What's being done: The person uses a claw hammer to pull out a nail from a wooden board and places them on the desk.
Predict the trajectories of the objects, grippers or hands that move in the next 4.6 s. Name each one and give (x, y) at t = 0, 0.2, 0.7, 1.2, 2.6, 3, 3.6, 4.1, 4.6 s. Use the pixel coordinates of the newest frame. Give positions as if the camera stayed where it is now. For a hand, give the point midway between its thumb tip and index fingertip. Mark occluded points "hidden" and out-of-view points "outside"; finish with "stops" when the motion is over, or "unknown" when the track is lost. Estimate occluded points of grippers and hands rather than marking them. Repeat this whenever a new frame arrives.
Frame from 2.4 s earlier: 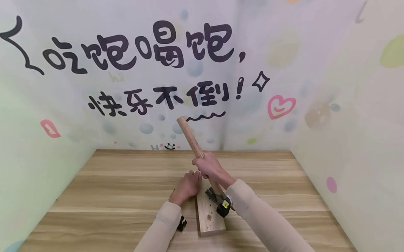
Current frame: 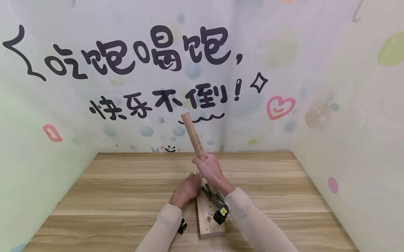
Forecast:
claw hammer with wooden handle: (204, 160) (204, 160) (209, 161) (218, 165) (223, 166) (228, 166) (235, 165) stops
left hand: (199, 178) (199, 178) (200, 178) (201, 177) (200, 177) (197, 177) (199, 180) (207, 187) (212, 197)
right hand: (194, 162) (195, 162) (199, 165) (206, 169) (209, 169) (214, 170) (221, 169) stops

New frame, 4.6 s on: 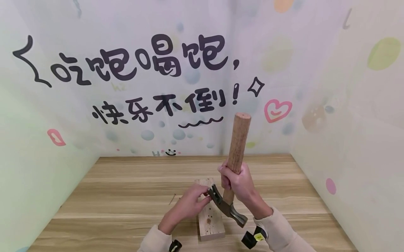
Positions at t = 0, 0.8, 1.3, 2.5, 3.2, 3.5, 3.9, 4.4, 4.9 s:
claw hammer with wooden handle: (234, 167) (234, 168) (229, 174) (225, 175) stops
thin metal nail: (210, 190) (210, 191) (202, 190) (177, 201) stops
left hand: (212, 198) (210, 197) (203, 191) (177, 192) (168, 196) (167, 196) (167, 196) (166, 196) (181, 184)
right hand: (220, 171) (221, 171) (217, 175) (214, 176) (213, 178) (212, 179) stops

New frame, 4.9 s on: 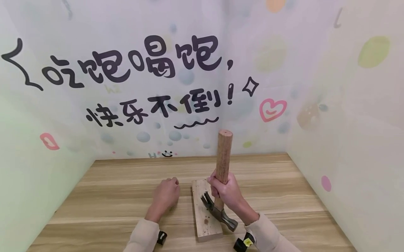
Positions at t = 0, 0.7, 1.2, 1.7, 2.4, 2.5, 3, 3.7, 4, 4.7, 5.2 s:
claw hammer with wooden handle: (222, 178) (224, 178) (225, 176) (237, 176) (241, 178) (241, 178) (242, 178) (238, 178) (236, 180) (232, 185) (231, 186)
left hand: (178, 185) (201, 181) stops
right hand: (209, 182) (211, 181) (214, 178) (225, 176) (229, 178) (229, 178) (231, 177) (232, 167) (231, 168) (231, 168) (233, 172)

